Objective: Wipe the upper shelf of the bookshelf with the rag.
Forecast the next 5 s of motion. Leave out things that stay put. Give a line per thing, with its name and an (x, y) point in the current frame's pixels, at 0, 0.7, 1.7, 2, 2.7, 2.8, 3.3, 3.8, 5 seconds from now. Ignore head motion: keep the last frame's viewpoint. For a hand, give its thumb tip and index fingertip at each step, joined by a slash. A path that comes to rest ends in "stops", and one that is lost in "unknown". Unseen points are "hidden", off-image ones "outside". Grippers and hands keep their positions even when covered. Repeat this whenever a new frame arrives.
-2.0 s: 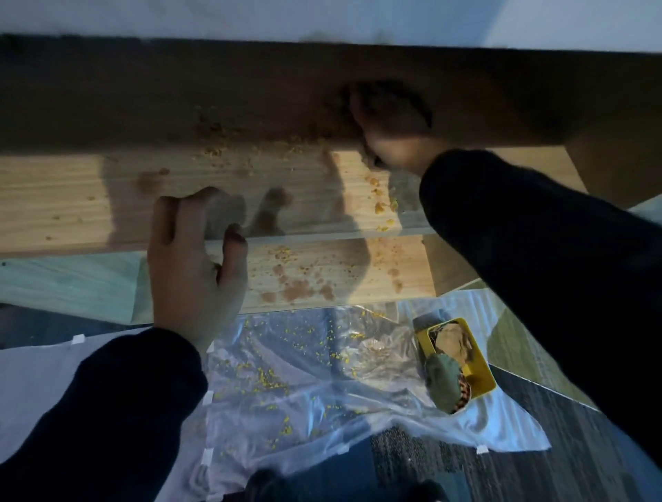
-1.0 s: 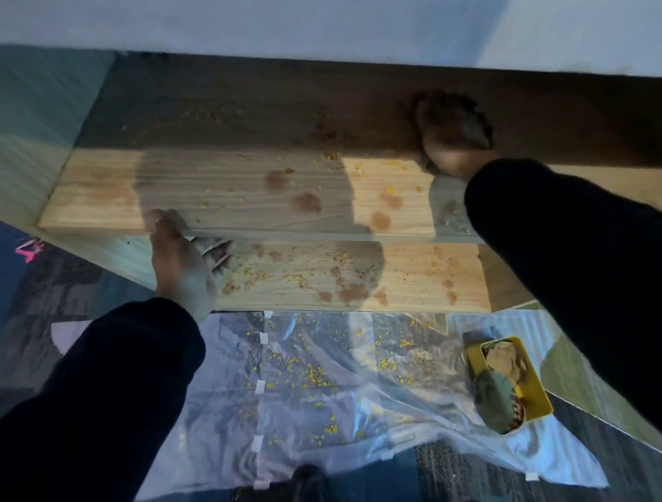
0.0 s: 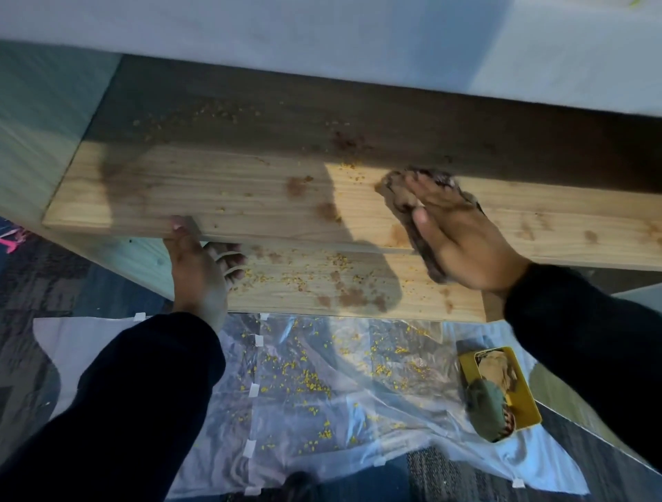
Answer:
brown plaid rag with beige backing: (419, 207) (315, 206) hidden hidden (307, 186) (298, 124) (100, 149) (208, 183) (482, 168)
left hand: (179, 223)/(223, 238) (171, 220)/(208, 228) (57, 215)/(111, 221) (62, 218)/(110, 221) (58, 211)/(99, 219) (57, 213)/(95, 218) (65, 217)/(98, 226) outside (214, 256)/(218, 239)
right hand: (418, 210)/(406, 185) (307, 206)/(295, 185) unknown

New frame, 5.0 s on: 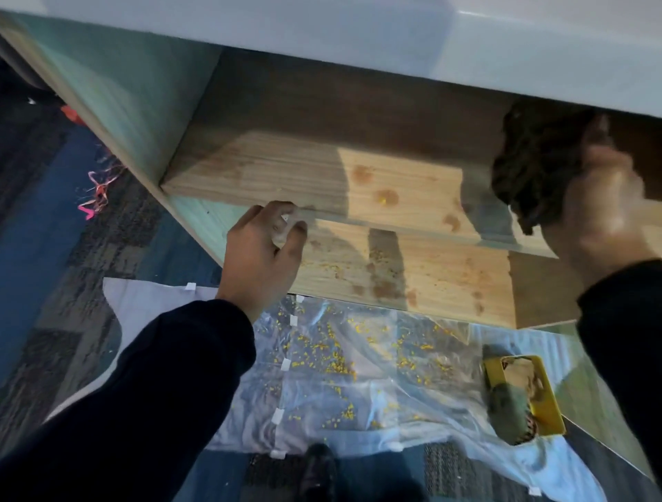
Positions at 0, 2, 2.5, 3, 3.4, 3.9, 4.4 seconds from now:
brown plaid rag with beige backing: (538, 166) hidden (426, 142) (339, 278) (466, 329) (525, 383) (508, 375)
left hand: (299, 222)/(300, 210) (266, 209)/(265, 182) (241, 198)/(248, 141) (220, 246)/(237, 231) (412, 310)/(430, 328) (515, 370)/(545, 388) (501, 378)/(510, 363)

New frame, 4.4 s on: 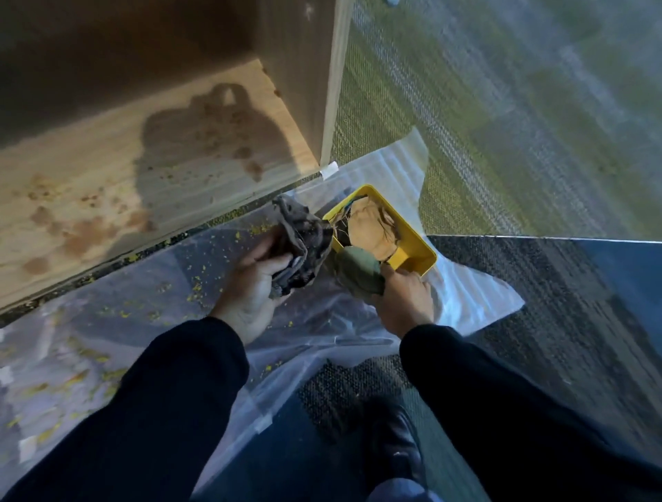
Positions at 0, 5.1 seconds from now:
brown plaid rag with beige backing: (302, 244) (288, 258)

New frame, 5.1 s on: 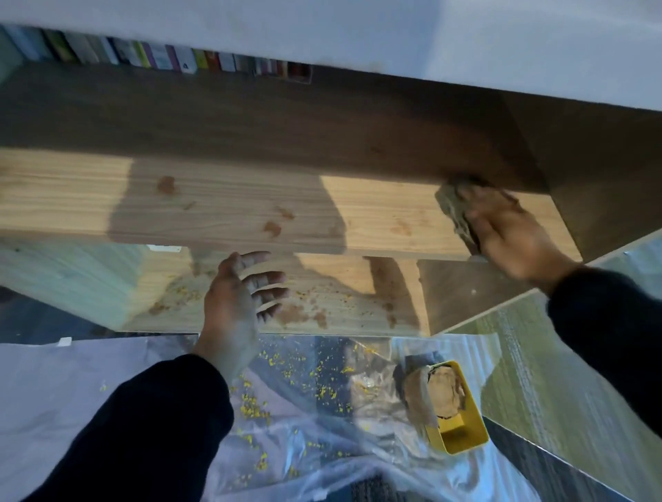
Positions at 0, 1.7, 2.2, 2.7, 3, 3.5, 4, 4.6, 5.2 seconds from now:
green rag with orange checked side: (460, 209) (372, 189) (347, 211) (318, 235) (367, 157) (345, 198) (293, 235) (278, 234) (188, 219)
right hand: (467, 208)/(457, 189) (361, 202)/(361, 189) unknown

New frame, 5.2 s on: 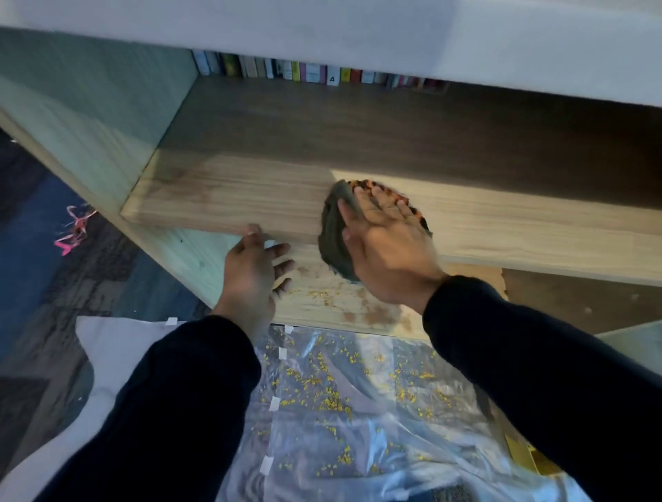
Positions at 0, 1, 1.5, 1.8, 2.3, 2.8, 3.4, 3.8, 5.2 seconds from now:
green rag with orange checked side: (357, 225) (335, 211) (269, 165) (262, 171) (193, 203) (174, 212) (222, 203) (179, 151) (272, 144)
left hand: (252, 222)/(276, 234) (249, 220)/(272, 227) (248, 222)/(276, 235) (162, 222)/(188, 229) (97, 175)/(104, 177) (102, 186)/(112, 196) (96, 184)/(109, 200) (99, 187)/(108, 198) (115, 189)/(120, 199)
right hand: (352, 230)/(345, 201) (324, 228)/(326, 188) (257, 180)/(257, 149) (249, 182)/(247, 154) (182, 219)/(185, 187) (162, 229)/(167, 198) (227, 210)/(230, 195) (176, 163)/(187, 164) (244, 151)/(247, 145)

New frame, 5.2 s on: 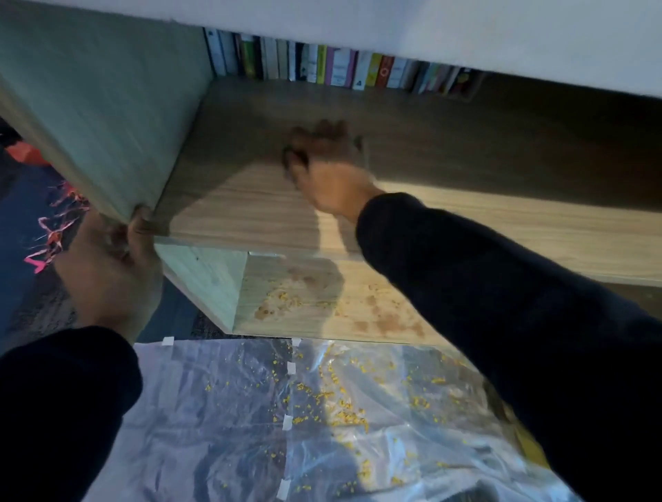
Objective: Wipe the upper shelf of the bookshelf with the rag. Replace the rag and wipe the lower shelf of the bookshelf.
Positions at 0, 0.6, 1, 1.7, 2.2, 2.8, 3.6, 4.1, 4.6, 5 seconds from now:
brown plaid rag with beige backing: (518, 407) (518, 407) (518, 407) (518, 407) (518, 407) (518, 407) (526, 411) (537, 410) (529, 385) (509, 373)
green rag with orange checked side: (316, 152) hidden hidden outside outside (571, 475) (559, 480) (554, 483) (565, 457) (562, 461)

